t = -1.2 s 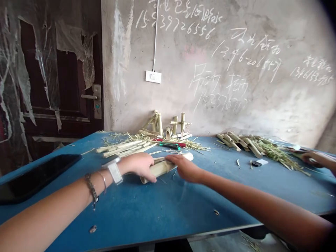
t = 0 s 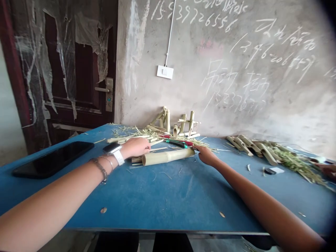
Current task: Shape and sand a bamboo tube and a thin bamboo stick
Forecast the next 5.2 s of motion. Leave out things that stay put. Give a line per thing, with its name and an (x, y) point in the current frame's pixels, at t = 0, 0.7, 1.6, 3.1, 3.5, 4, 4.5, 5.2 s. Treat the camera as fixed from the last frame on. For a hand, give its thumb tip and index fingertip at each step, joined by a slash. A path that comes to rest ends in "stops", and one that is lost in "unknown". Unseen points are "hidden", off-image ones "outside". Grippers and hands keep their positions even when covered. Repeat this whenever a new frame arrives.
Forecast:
thick bamboo tube: (168, 157) (170, 158) (189, 154) (198, 158) (202, 159) stops
thin bamboo stick: hidden (156, 165) (156, 165) (156, 165) (155, 163) (169, 157) (183, 163) (189, 157)
left hand: (150, 150)/(149, 153) (145, 156)/(147, 157) (163, 161)/(160, 155) (156, 153)/(153, 155) (161, 151)/(159, 153) (168, 153)/(167, 154) (177, 163)/(173, 163) (155, 161)/(154, 161)
right hand: (202, 155)/(190, 148) (186, 160)/(178, 151) (201, 154)/(198, 151) (189, 151)/(184, 148) (190, 146)/(188, 143) (184, 152)/(181, 147) (178, 157)/(178, 161) (186, 146)/(183, 152)

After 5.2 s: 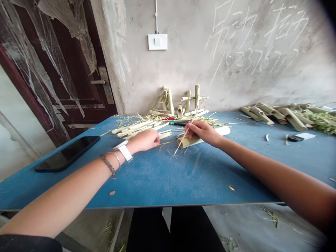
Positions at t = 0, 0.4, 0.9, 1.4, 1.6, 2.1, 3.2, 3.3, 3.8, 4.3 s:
thin bamboo stick: (185, 135) (190, 141) (184, 140) (184, 141) (183, 142) (185, 145) (175, 140) (176, 138) (174, 131) (177, 129)
left hand: (158, 144)/(158, 145) (167, 135)/(166, 136) (180, 145)/(179, 147) (184, 144)/(184, 145) (183, 146)/(184, 149) (185, 144)/(184, 149) (181, 136)/(182, 142) (181, 136)/(181, 143) (180, 132)/(178, 141) (181, 135)/(182, 136)
right hand: (187, 124)/(186, 131) (184, 128)/(184, 133) (179, 135)/(183, 137) (180, 134)/(184, 139) (179, 135)/(183, 140) (180, 133)/(186, 140) (174, 150)/(170, 131) (175, 148)/(169, 130) (182, 136)/(171, 129) (181, 135)/(173, 133)

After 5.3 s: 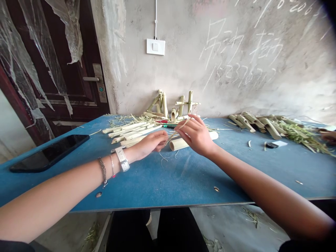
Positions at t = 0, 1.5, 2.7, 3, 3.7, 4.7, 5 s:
thin bamboo stick: (177, 130) (176, 133) (173, 138) (171, 137) (178, 126) (169, 134) (169, 136)
left hand: (170, 137)/(164, 142) (174, 140)/(168, 145) (174, 143)/(170, 150) (173, 144)/(169, 150) (168, 135)/(163, 144) (168, 134)/(168, 141) (169, 135)/(168, 143)
right hand: (179, 130)/(174, 134) (176, 130)/(179, 135) (174, 133)/(176, 138) (171, 140)/(173, 149) (189, 121)/(190, 126) (173, 140)/(175, 141) (171, 141)/(174, 143)

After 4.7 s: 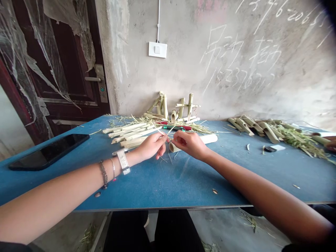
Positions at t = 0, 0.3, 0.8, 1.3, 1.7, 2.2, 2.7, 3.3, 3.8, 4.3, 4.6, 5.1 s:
thin bamboo stick: (170, 136) (169, 138) (170, 138) (170, 138) (172, 136) (173, 135) (168, 127) (172, 130) (195, 129) (172, 132) (173, 132) (170, 133)
left hand: (168, 136)/(168, 142) (170, 136)/(168, 145) (171, 139)/(168, 149) (170, 136)/(169, 147) (170, 136)/(170, 146) (170, 136)/(172, 146) (160, 128)/(165, 132) (172, 138)/(168, 140) (170, 138)/(166, 142) (167, 136)/(169, 138) (167, 139)/(171, 139) (169, 142)/(170, 148)
right hand: (173, 142)/(175, 142) (171, 143)/(174, 145) (170, 144)/(170, 141) (173, 142)/(169, 141) (174, 137)/(171, 138) (176, 133)/(177, 137) (181, 132)/(182, 136) (176, 135)/(178, 141) (193, 123)/(193, 128) (176, 134)/(174, 135) (178, 130)/(175, 133) (173, 140)/(173, 142)

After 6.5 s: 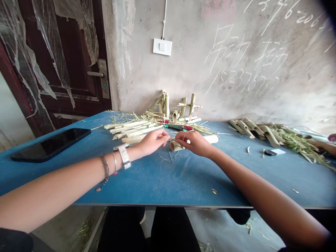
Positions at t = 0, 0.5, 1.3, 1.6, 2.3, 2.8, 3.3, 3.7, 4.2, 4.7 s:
thin bamboo stick: (166, 132) (162, 133) (172, 134) (174, 135) (175, 138) (172, 144) (170, 146) (165, 147) (165, 144) (165, 149)
left hand: (171, 136)/(167, 142) (171, 136)/(169, 140) (172, 138)/(168, 147) (172, 139)/(165, 149) (173, 139)/(171, 151) (172, 138)/(171, 153) (172, 136)/(165, 154) (171, 135)/(169, 151) (173, 136)/(164, 147) (176, 144)/(165, 154)
right hand: (177, 141)/(176, 143) (177, 140)/(177, 144) (173, 140)/(177, 145) (172, 142)/(177, 149) (173, 144)/(171, 140) (173, 145)/(172, 146) (172, 148)/(172, 151) (173, 148)/(167, 147) (172, 153)/(169, 132) (171, 163)/(165, 139)

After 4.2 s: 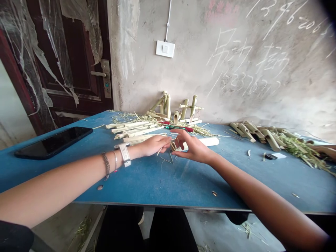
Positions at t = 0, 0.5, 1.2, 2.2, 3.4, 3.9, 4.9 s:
thin bamboo stick: (166, 145) (166, 149) (169, 152) (171, 152) (174, 141) stops
left hand: (175, 137)/(165, 148) (177, 145)/(165, 154) (176, 152)/(162, 159) (172, 155)/(168, 162) (172, 147)/(174, 141) (172, 142)/(174, 141) (174, 148)/(167, 153)
right hand: (173, 154)/(170, 133) (172, 163)/(167, 140) (171, 166)/(164, 144) (171, 160)/(173, 154) (177, 141)/(180, 145) (179, 141)/(179, 145) (180, 139)/(179, 143)

